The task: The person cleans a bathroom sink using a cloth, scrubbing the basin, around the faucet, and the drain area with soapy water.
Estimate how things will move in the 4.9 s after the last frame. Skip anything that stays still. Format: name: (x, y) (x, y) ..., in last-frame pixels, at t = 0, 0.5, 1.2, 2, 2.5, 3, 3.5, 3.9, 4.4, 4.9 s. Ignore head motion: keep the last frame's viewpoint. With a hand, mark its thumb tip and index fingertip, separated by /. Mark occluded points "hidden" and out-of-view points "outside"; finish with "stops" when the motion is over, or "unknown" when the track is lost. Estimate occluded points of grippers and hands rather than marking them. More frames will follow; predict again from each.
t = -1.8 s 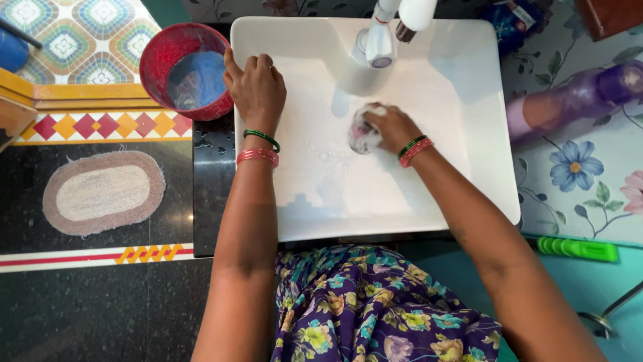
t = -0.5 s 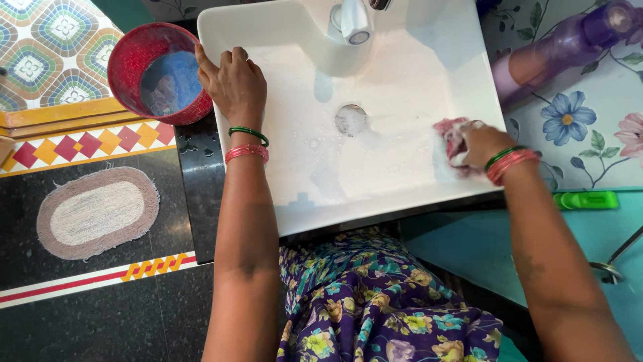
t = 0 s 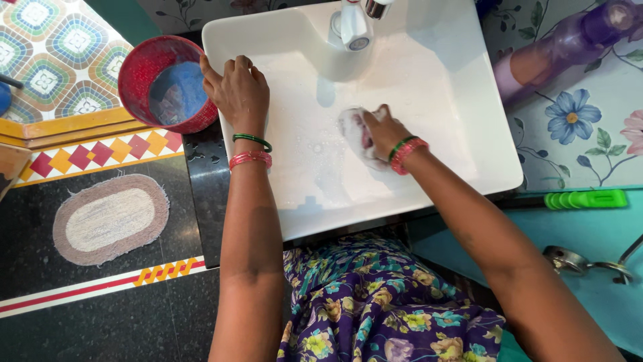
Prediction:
pink soapy cloth: (360, 136) (430, 79) (422, 38) (361, 96) (411, 44) (425, 127) (392, 164) (337, 190) (300, 197) (259, 130)
left hand: (251, 69)/(247, 68) (251, 69)/(247, 69) (240, 58)/(218, 37) (218, 50)/(188, 34) (224, 55)/(196, 36) (225, 59)/(205, 57) (224, 63)/(212, 67) (209, 69)/(189, 64) (218, 95)/(205, 66) (217, 95)/(201, 72)
right hand: (377, 153)/(367, 117) (425, 100)/(424, 56) (428, 58)/(432, 45) (393, 101)/(364, 94) (440, 49)/(424, 31) (452, 124)/(425, 118) (415, 174)/(395, 143) (348, 196)/(350, 164) (321, 191)/(293, 199) (277, 146)/(268, 129)

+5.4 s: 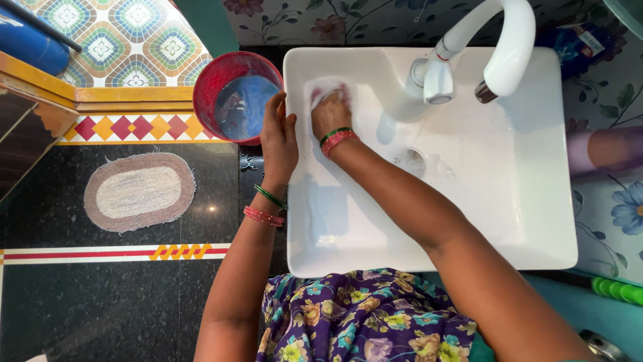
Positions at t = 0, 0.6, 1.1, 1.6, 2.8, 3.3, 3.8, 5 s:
pink soapy cloth: (328, 94) (391, 172) (494, 134) (415, 153) (345, 232) (504, 207) (497, 128) (495, 148)
right hand: (326, 111)/(327, 96) (396, 181)/(397, 177) (501, 143)/(509, 123) (425, 177)/(417, 146) (356, 259)/(336, 247) (512, 213)/(508, 204) (495, 155)/(501, 142) (513, 153)/(519, 149)

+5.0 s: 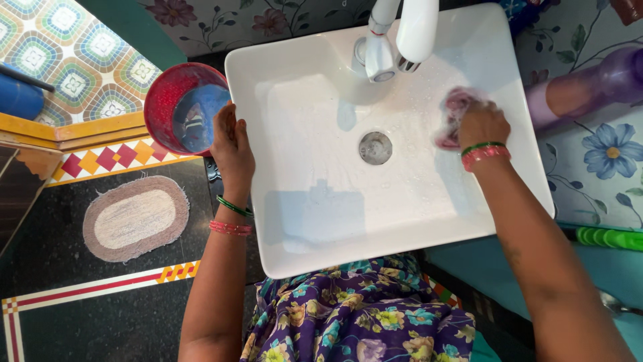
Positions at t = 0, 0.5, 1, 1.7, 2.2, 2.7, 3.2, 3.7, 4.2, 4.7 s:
pink soapy cloth: (454, 117) (441, 70) (402, 93) (442, 72) (405, 97) (446, 117) (390, 140) (424, 115) (427, 116) (423, 160)
right hand: (471, 118)/(477, 114) (455, 68)/(461, 52) (425, 117)/(408, 92) (457, 64)/(460, 47) (418, 96)/(406, 87) (448, 130)/(450, 98) (403, 132)/(389, 120) (451, 114)/(441, 102) (443, 92)/(436, 77) (427, 193)/(418, 145)

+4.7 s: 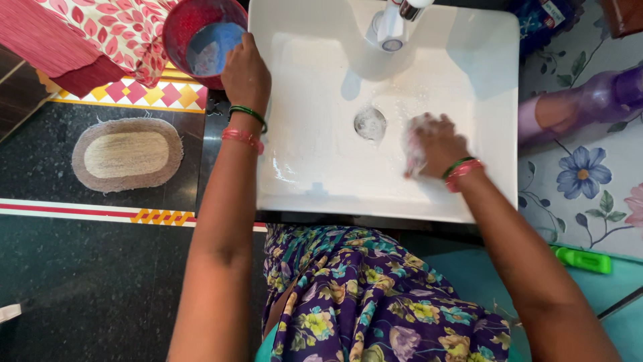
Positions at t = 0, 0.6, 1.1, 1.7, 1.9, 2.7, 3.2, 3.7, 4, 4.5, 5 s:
pink soapy cloth: (417, 146) (418, 130) (449, 100) (465, 43) (452, 50) (443, 118) (362, 113) (421, 89) stops
left hand: (251, 55)/(249, 45) (257, 47)/(250, 42) (257, 43)/(253, 40) (261, 43)/(257, 40) (263, 44)/(258, 41) (266, 44)/(261, 40) (266, 45)/(261, 42) (266, 46)/(261, 44) (268, 45)/(261, 41) (323, 75)/(324, 58) (332, 79)/(332, 70)
right hand: (412, 178)/(415, 130) (431, 146)/(419, 124) (453, 114)/(449, 100) (465, 74)/(469, 56) (442, 78)/(453, 58) (440, 143)/(461, 115) (371, 135)/(371, 96) (424, 89)/(422, 60) (367, 43)/(389, 11) (371, 29)/(376, 20) (365, 35)/(352, 24)

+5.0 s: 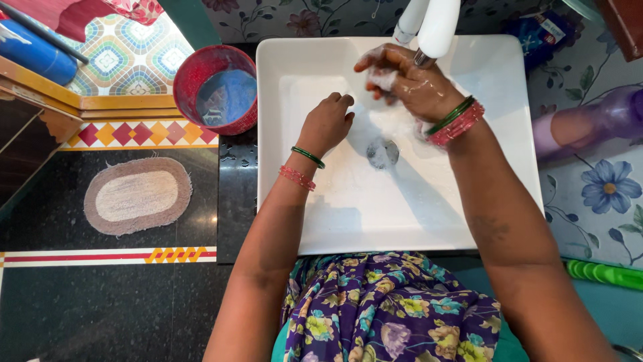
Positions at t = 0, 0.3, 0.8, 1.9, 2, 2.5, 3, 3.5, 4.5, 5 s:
pink soapy cloth: (451, 129) (451, 129) (451, 129) (451, 129) (451, 129) (436, 129) (372, 131) (308, 98) (311, 131) (311, 131)
white curved faucet spout: (438, 27) (438, 27) (438, 27) (438, 27) (438, 27) (438, 27) (438, 27) (438, 27) (386, 12) outside
left hand: (350, 115)/(349, 106) (347, 113)/(346, 104) (364, 133)/(362, 127) (379, 137)/(384, 114) (377, 134)/(381, 129) (348, 104)/(350, 94) (297, 77)/(298, 69) (286, 72)/(286, 62) (283, 74)/(284, 70) (277, 73)/(279, 68)
right hand: (384, 78)/(371, 70) (390, 62)/(398, 63) (370, 113)/(363, 116) (362, 128)/(356, 123) (368, 115)/(359, 117) (426, 126)/(428, 120) (378, 123)/(383, 127) (316, 113)/(313, 80) outside (339, 32)/(336, 15)

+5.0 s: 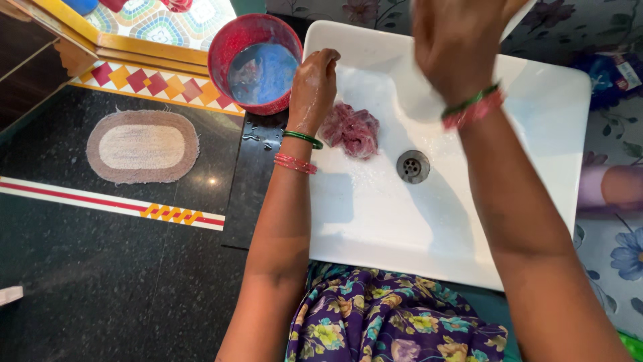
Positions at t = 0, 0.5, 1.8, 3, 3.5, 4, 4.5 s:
pink soapy cloth: (352, 130) (392, 128) (380, 113) (376, 122) (329, 77) (369, 116) (328, 121)
white curved faucet spout: (517, 16) (477, 1) stops
left hand: (331, 61)/(334, 56) (325, 58)/(327, 53) (302, 51)/(308, 46) (300, 50)/(307, 46) (299, 47)/(304, 43) (303, 51)/(307, 48) (303, 53)/(308, 49)
right hand: (415, 36)/(419, 17) (373, 157)/(389, 129) (378, 126)/(383, 113) (374, 127)/(374, 105) (319, 84)/(323, 60) (365, 122)/(367, 101) (320, 127)/(321, 87)

